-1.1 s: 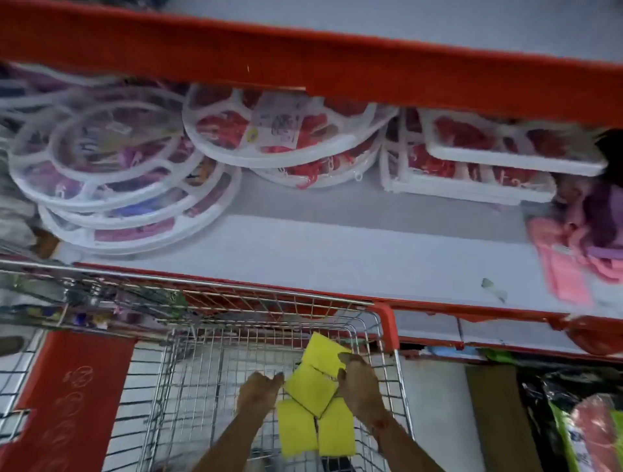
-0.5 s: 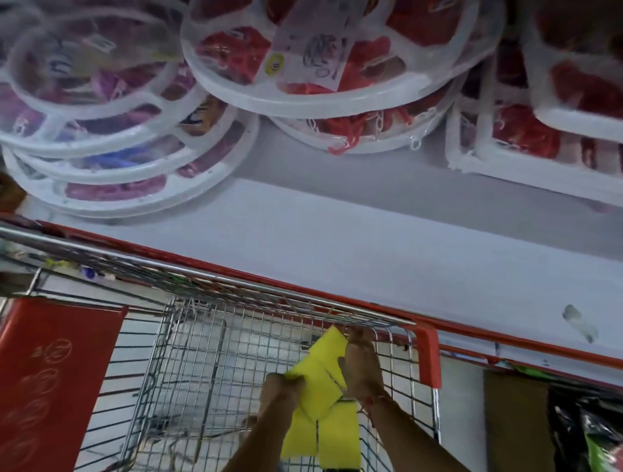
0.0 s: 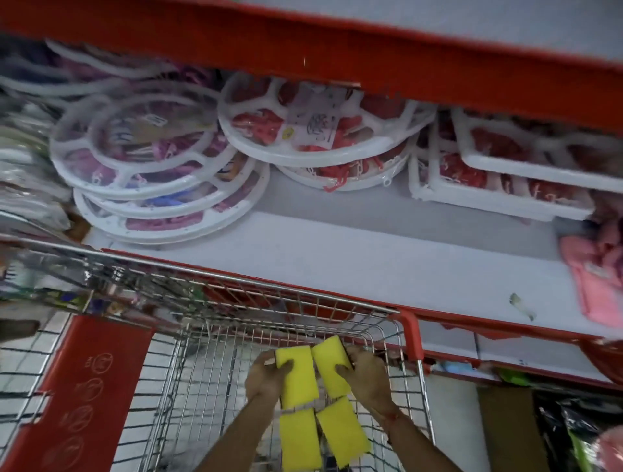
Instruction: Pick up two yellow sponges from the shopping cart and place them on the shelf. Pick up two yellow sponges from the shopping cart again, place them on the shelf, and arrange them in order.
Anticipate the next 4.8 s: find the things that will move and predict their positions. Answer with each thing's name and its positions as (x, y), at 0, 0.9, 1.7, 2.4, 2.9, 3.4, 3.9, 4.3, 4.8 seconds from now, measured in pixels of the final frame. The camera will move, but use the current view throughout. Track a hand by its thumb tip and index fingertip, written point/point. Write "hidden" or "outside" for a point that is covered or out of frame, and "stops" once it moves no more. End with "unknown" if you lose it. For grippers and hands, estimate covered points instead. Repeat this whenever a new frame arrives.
yellow sponge: (298, 376) (337, 153) (389, 10) (383, 11) stops
yellow sponge: (333, 367) (479, 144) (470, 22) (477, 20) stops
yellow sponge: (300, 440) (300, 440) (300, 440) (300, 440) (300, 440) (301, 438) (298, 434) (303, 389) (343, 274)
yellow sponge: (343, 431) (343, 431) (343, 431) (343, 431) (343, 431) (336, 429) (332, 437) (343, 395) (420, 293)
left hand: (294, 368)/(284, 361) (310, 103)/(309, 105) outside (367, 77)/(379, 66) (309, 343)/(315, 346) (303, 437)/(282, 440) (301, 438)/(282, 434) (300, 400)/(294, 402) (339, 285)/(323, 274)
right hand: (333, 366)/(340, 356) (534, 138)/(499, 136) outside/(501, 26) (519, 92)/(503, 89) (351, 373)/(354, 367) (339, 437)/(356, 408) (334, 442)/(344, 436) (342, 395)/(353, 387) (435, 298)/(440, 281)

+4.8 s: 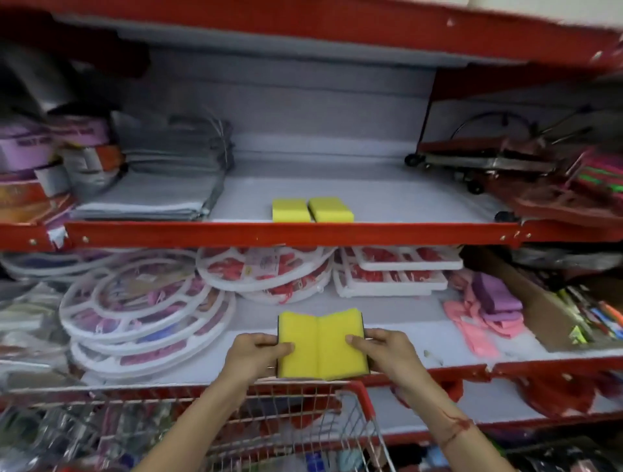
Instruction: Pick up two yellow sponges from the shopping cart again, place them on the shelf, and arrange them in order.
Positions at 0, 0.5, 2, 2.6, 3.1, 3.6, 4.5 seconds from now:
yellow sponge: (291, 210) (291, 210) (302, 206) (302, 204) (304, 200) stops
yellow sponge: (298, 346) (349, 206) (377, 208) (377, 208) (377, 208) (362, 212) (365, 211)
yellow sponge: (343, 344) (410, 203) (415, 207) (415, 207) (415, 207) (415, 207) (406, 208)
left hand: (294, 346)/(285, 346) (337, 206)/(330, 213) (298, 205)/(293, 195) (298, 208)/(295, 199) (307, 204)/(301, 191) (323, 210)/(321, 201) (359, 207)/(354, 192)
right hand: (347, 340)/(353, 335) (419, 200)/(412, 204) (329, 204)/(325, 201) (324, 210)/(319, 202) (344, 197)/(341, 203) (365, 210)/(363, 214) (412, 202)/(407, 206)

